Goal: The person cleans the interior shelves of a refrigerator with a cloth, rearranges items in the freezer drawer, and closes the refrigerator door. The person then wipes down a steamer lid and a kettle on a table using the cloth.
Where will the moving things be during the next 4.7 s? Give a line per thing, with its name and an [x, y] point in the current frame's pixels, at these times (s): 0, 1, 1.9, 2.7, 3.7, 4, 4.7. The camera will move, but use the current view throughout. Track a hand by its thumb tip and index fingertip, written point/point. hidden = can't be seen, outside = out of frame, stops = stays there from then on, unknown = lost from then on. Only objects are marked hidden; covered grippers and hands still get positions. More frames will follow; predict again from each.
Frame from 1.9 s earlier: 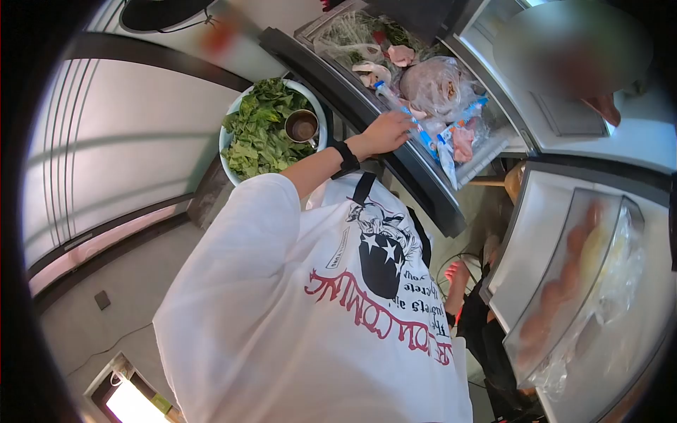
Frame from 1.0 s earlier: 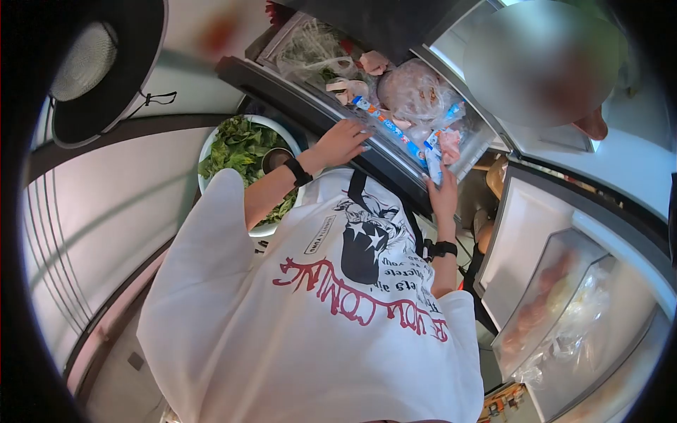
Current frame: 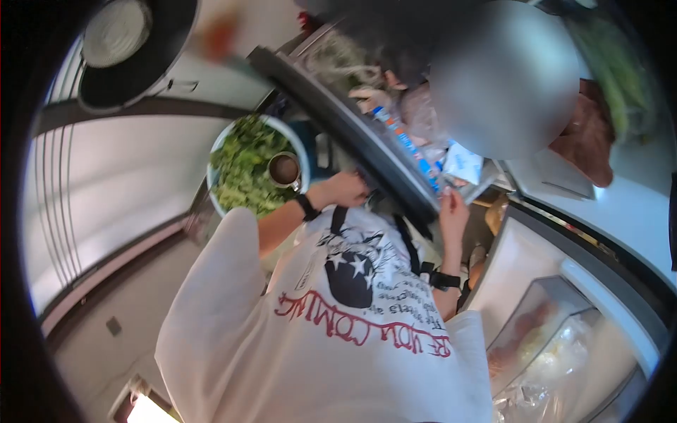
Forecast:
brown cleaning cloth: [588, 137] [588, 137] [590, 125] [587, 120] [596, 161] [446, 153] [487, 147]
freezer drawer with dark front: [365, 132] [418, 111] [410, 96] stops
left hand: [361, 200]/[363, 192] [411, 157]/[406, 150] [416, 184]/[412, 178] outside [387, 343]/[417, 318] [420, 111]/[454, 129] [501, 141]/[499, 123]
right hand: [445, 189]/[446, 188] [562, 145]/[581, 142] [575, 125]/[585, 119] [575, 126]/[584, 120] [616, 204]/[617, 176] [478, 161]/[479, 129] [512, 149]/[515, 143]

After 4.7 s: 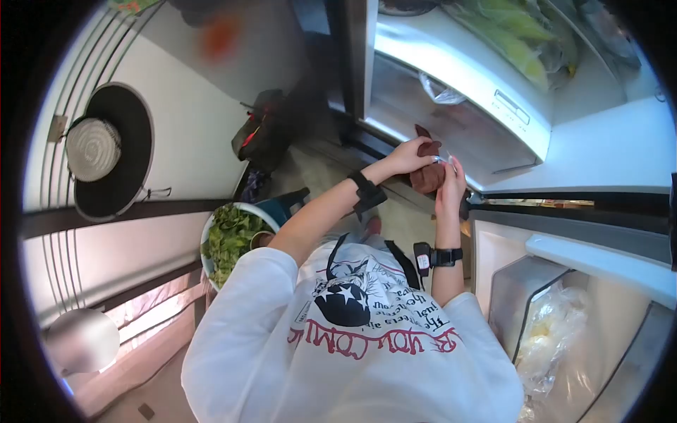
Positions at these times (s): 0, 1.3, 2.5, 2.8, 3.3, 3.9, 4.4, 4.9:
brown cleaning cloth: [426, 167] [486, 54] [514, 91] [516, 96] [452, 31] [466, 69] [458, 29] [452, 32]
left hand: [435, 156]/[430, 140] [461, 60]/[464, 38] [518, 110]/[523, 80] [522, 120]/[523, 83] [444, 49]/[438, 23] [447, 89]/[451, 54] [459, 44]/[447, 21] [454, 70]/[448, 37]
right hand: [448, 159]/[451, 152] [492, 75]/[503, 65] [514, 116]/[522, 99] [520, 120]/[530, 103] [453, 57]/[457, 41] [469, 108]/[484, 85] [453, 46]/[465, 42] [460, 56]/[468, 42]

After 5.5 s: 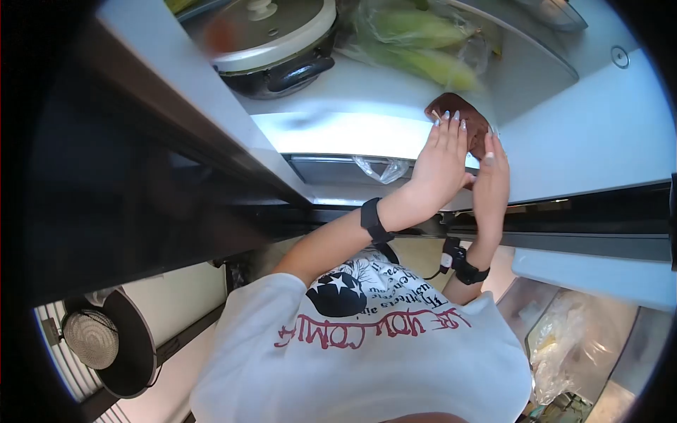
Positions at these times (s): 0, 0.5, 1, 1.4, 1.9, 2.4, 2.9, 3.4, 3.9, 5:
brown cleaning cloth: [465, 123] [388, 122] [362, 116] [445, 129] [403, 184] [377, 200] [353, 195] [415, 199] [376, 191] [347, 192]
left hand: [467, 174]/[462, 123] [396, 192]/[394, 139] [392, 183]/[378, 132] [439, 182]/[444, 137] [370, 199]/[375, 185] [344, 222]/[342, 212] [354, 228]/[351, 211] [415, 226]/[420, 206] [371, 215]/[370, 195] [360, 219]/[351, 206]
right hand: [486, 152]/[488, 133] [395, 160]/[420, 126] [390, 147]/[397, 120] [467, 163]/[474, 145] [430, 192]/[439, 174] [396, 212]/[405, 189] [365, 210]/[360, 192] [428, 219]/[432, 201] [380, 213]/[380, 194] [382, 229]/[380, 215]

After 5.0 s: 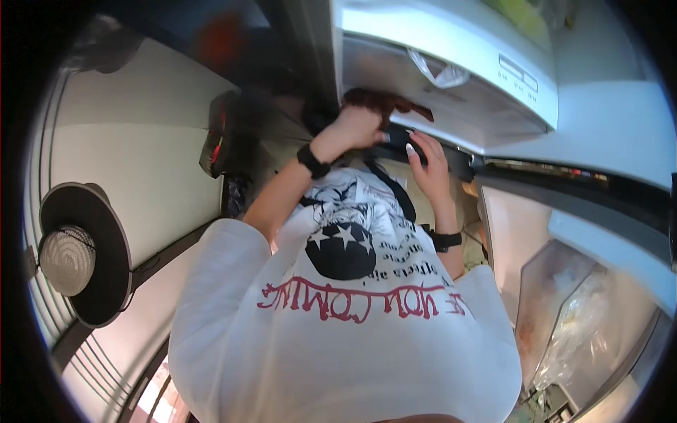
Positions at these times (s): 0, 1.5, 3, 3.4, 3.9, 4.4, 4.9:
dark refrigerator door with lotus picture: [254, 53] outside hidden hidden [75, 94] [148, 33] [171, 1]
left hand: [391, 133]/[382, 118] [283, 98]/[196, 74] [292, 61]/[174, 78] [303, 87]/[200, 113] [304, 84]/[190, 117] [314, 84]/[203, 92] [383, 144]/[382, 122]
right hand: [412, 150]/[414, 134] outside outside [382, 12]/outside [372, 51]/[367, 24] [379, 109]/[388, 111] [423, 117]/[442, 119]

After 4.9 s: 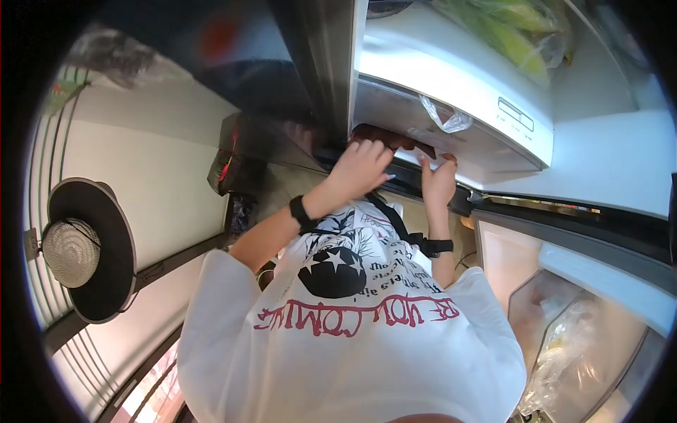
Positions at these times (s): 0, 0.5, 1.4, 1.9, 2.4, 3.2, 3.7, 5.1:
brown cleaning cloth: [387, 139] [387, 141] [525, 159] [425, 59] [512, 110] [473, 80] [520, 120] [496, 129]
left hand: [388, 179]/[388, 159] [389, 156]/[390, 150] [463, 199]/[482, 148] unknown
right hand: [426, 154]/[443, 156] [419, 160]/[425, 164] [511, 114]/[522, 88] [395, 61]/[426, 31] [517, 119]/[525, 105] [488, 104]/[489, 87] [534, 121]/[536, 107] [410, 185]/[406, 184]

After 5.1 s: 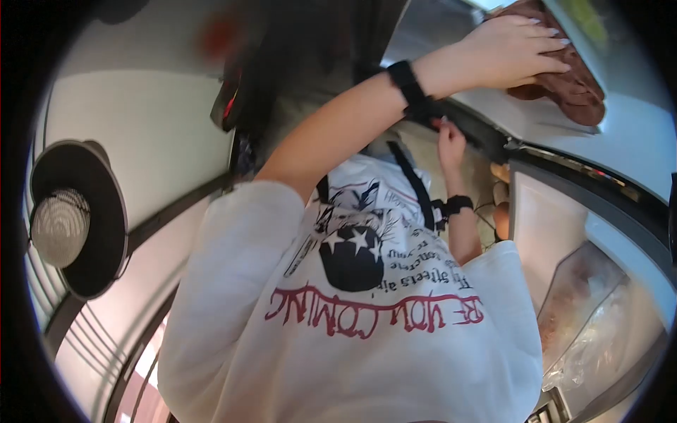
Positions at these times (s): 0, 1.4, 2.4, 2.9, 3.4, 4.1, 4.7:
brown cleaning cloth: [555, 69] [388, 131] [356, 174] hidden hidden [419, 183] [444, 195]
freezer drawer with dark front: [397, 106] [439, 128] [374, 137] [341, 156] [352, 151] [370, 154] [358, 147]
left hand: [540, 74]/[562, 66] [391, 109]/[392, 97] [357, 157]/[362, 125] [345, 179]/[342, 166] [344, 181]/[340, 164] [389, 158]/[392, 134] [368, 169]/[375, 137]
right hand: [442, 118]/[436, 118] [441, 123]/[435, 122] [424, 142]/[415, 150] [408, 180]/[401, 185] [412, 185]/[399, 184] [425, 170]/[424, 173] [460, 189]/[449, 188]

